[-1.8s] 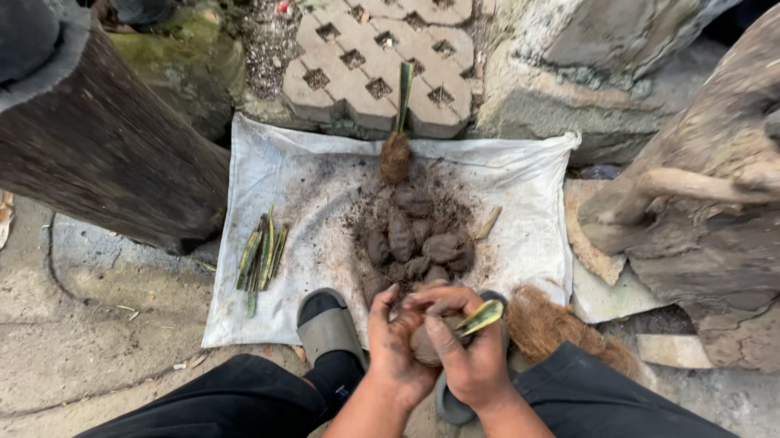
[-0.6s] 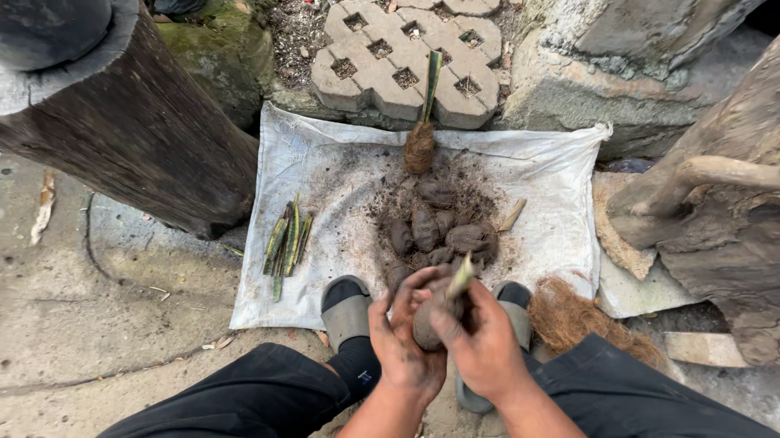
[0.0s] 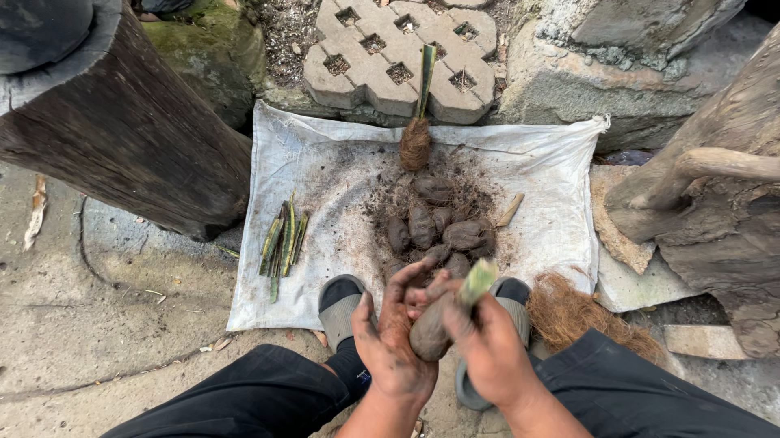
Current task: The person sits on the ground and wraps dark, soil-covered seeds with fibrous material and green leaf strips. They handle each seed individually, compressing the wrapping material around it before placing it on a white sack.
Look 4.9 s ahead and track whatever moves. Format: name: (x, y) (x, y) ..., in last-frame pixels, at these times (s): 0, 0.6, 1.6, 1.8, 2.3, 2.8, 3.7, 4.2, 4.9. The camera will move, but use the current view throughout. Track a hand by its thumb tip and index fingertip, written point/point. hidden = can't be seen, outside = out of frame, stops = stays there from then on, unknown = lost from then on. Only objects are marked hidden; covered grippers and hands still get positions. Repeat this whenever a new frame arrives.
soil ball with green leaf cutting: (439, 322) (443, 327) (532, 370) (598, 276) (475, 130) (466, 132) (484, 155) (528, 236) (477, 164)
left hand: (363, 291)/(424, 262) (370, 301)/(429, 278) (402, 257)/(515, 285) (381, 185)/(586, 189) (398, 56)/(498, 80) (379, 95)/(475, 103) (370, 89)/(496, 92) (355, 158)/(521, 126) (338, 141)/(450, 141)
right hand: (458, 303)/(442, 290) (456, 309)/(438, 287) (500, 329)/(487, 343) (591, 204)/(540, 225) (455, 80)/(448, 120) (465, 89)/(446, 104) (469, 134)/(453, 123) (497, 157)/(488, 168) (500, 113)/(470, 120)

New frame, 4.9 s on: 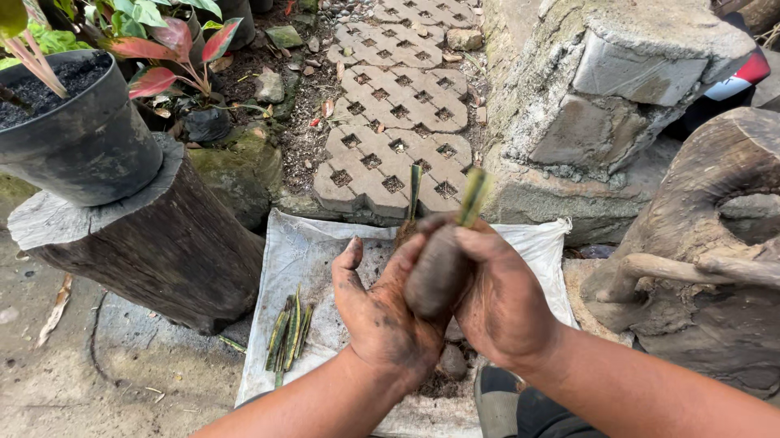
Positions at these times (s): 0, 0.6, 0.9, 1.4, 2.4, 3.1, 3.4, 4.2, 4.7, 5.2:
soil ball with green leaf cutting: (440, 268) (447, 290) (440, 305) (421, 305) (493, 302) (466, 343) (462, 324) (449, 326) (441, 301) (444, 343)
left hand: (348, 251)/(424, 249) (372, 250)/(443, 250) (358, 249)/(439, 261) (350, 269)/(427, 262) (384, 272)/(462, 250) (391, 309)/(456, 290) (378, 321)/(431, 284) (375, 304)/(441, 281) (367, 313)/(409, 271) (381, 302)/(428, 304)
right hand: (447, 242)/(431, 244) (428, 249)/(431, 260) (405, 320)/(405, 292) (409, 291)/(402, 282) (494, 271)/(477, 273) (439, 328)/(436, 337) (449, 286)/(443, 294) (427, 312)/(426, 309) (457, 265)/(434, 272) (416, 312)/(418, 342)

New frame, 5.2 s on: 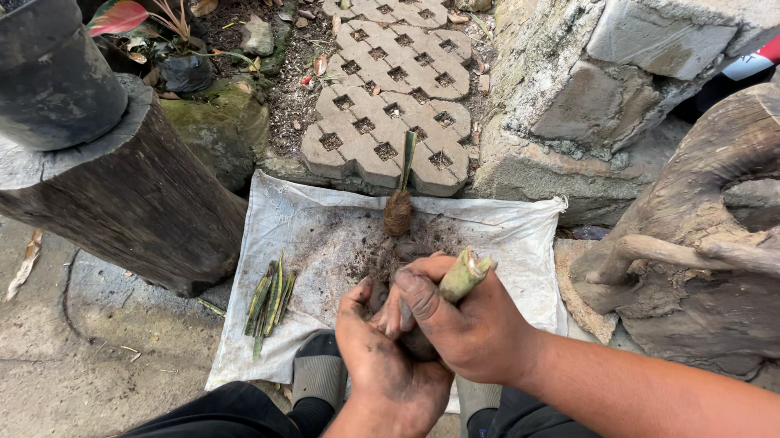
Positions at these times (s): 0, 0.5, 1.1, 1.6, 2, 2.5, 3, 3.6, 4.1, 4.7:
soil ball with green leaf cutting: (431, 322) (470, 273) (435, 313) (442, 344) (449, 354) (450, 318) (421, 290) (437, 296) (452, 299) (447, 292)
left hand: (364, 274)/(417, 278) (367, 276)/(443, 237) (351, 266)/(437, 245) (348, 301)/(438, 262) (350, 312)/(433, 269) (341, 289)/(412, 255) (339, 274)/(395, 238) (382, 279)/(414, 244) (424, 279)/(412, 248) (419, 262)/(432, 255)
right hand: (403, 287)/(403, 320) (478, 210)/(464, 243) (431, 279)/(410, 296) (430, 331)/(401, 350) (434, 339)/(403, 344) (406, 322)/(414, 318) (405, 313)/(407, 269) (419, 297)/(406, 270) (480, 254)/(425, 226) (464, 255)/(438, 225)

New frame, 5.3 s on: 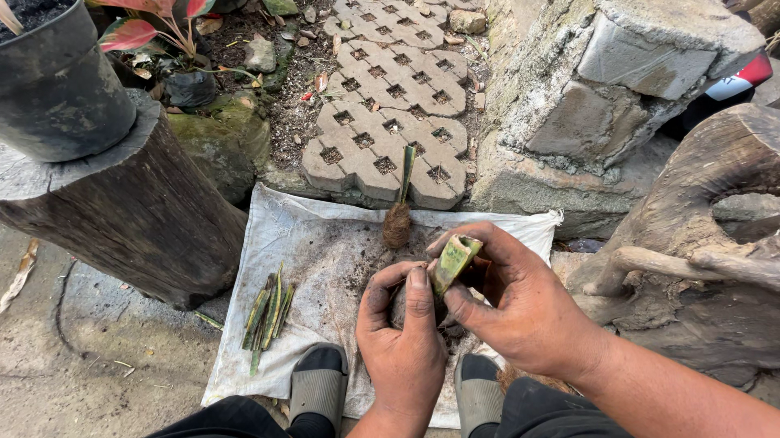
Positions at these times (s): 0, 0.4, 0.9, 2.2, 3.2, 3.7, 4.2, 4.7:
soil ball with green leaf cutting: (427, 299) (429, 290) (427, 298) (470, 358) (420, 388) (400, 354) (368, 335) (368, 341)
left hand: (417, 279)/(422, 272) (426, 272)/(428, 266) (399, 265)/(418, 261) (365, 323)/(422, 277) (342, 348)/(397, 328) (390, 339)/(397, 319) (366, 313)/(367, 310) (370, 307)/(369, 309)
right hand: (445, 291)/(441, 254) (450, 286)/(444, 263) (439, 297)/(419, 253) (497, 326)/(463, 316) (402, 385)/(408, 370) (420, 344)/(400, 318) (430, 331)/(434, 327) (411, 320)/(433, 306)

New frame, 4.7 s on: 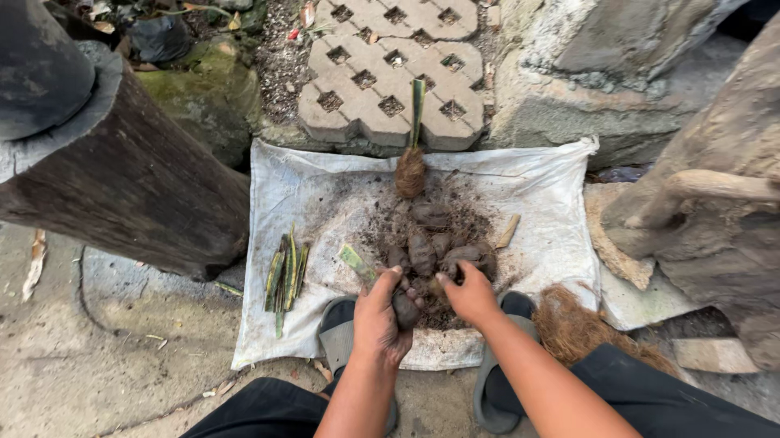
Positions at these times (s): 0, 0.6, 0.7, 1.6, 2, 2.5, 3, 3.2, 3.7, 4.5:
soil ball with green leaf cutting: (396, 304) (421, 314) (419, 310) (417, 301) (388, 298) (464, 320) (464, 344) (461, 348) (454, 321) (435, 328)
clump of loose fibrous soil: (441, 302) (476, 285) (469, 291) (437, 301) hidden hidden hidden hidden hidden hidden
left hand: (395, 268)/(393, 270) (439, 284)/(433, 286) (431, 278)/(427, 280) (415, 294)/(412, 256) (413, 277)/(408, 273) (469, 313)/(475, 289) (389, 340)/(392, 277) (402, 347)/(409, 278) (392, 297)/(421, 274) (377, 296)/(419, 287)
right hand: (438, 275)/(460, 259) (490, 277)/(476, 260) (486, 277)/(471, 265) (439, 328)/(442, 271) (441, 354)/(421, 294) (504, 290)/(470, 264) (425, 341)/(434, 339) (444, 314)/(446, 323) (442, 324)/(440, 295) (413, 346)/(411, 317)

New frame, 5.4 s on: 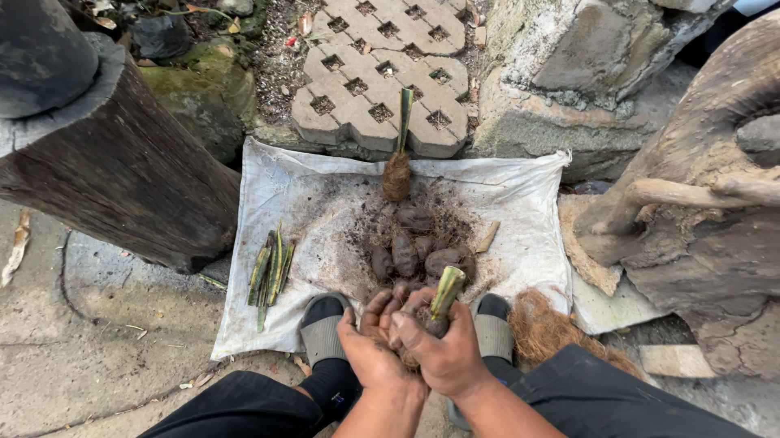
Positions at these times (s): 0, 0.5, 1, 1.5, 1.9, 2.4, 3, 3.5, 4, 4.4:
soil ball with green leaf cutting: (427, 328) (432, 317) (420, 318) (432, 330) (432, 329) (425, 328) (419, 309) (434, 317) (435, 334) (436, 326)
left hand: (344, 305)/(389, 285) (358, 292)/(412, 276) (344, 287)/(399, 264) (352, 306)/(398, 287) (370, 294)/(416, 274) (351, 289)/(406, 265) (355, 287)/(398, 268) (350, 298)/(390, 270) (350, 310)/(397, 281) (350, 299)/(412, 274)
right hand: (398, 319)/(401, 321) (418, 317)/(422, 289) (424, 306)/(415, 293) (434, 285)/(430, 297) (425, 310)/(417, 313) (415, 325)/(415, 302) (424, 301)/(419, 279) (453, 292)/(433, 284) (419, 304)/(416, 308) (421, 330)/(425, 298)

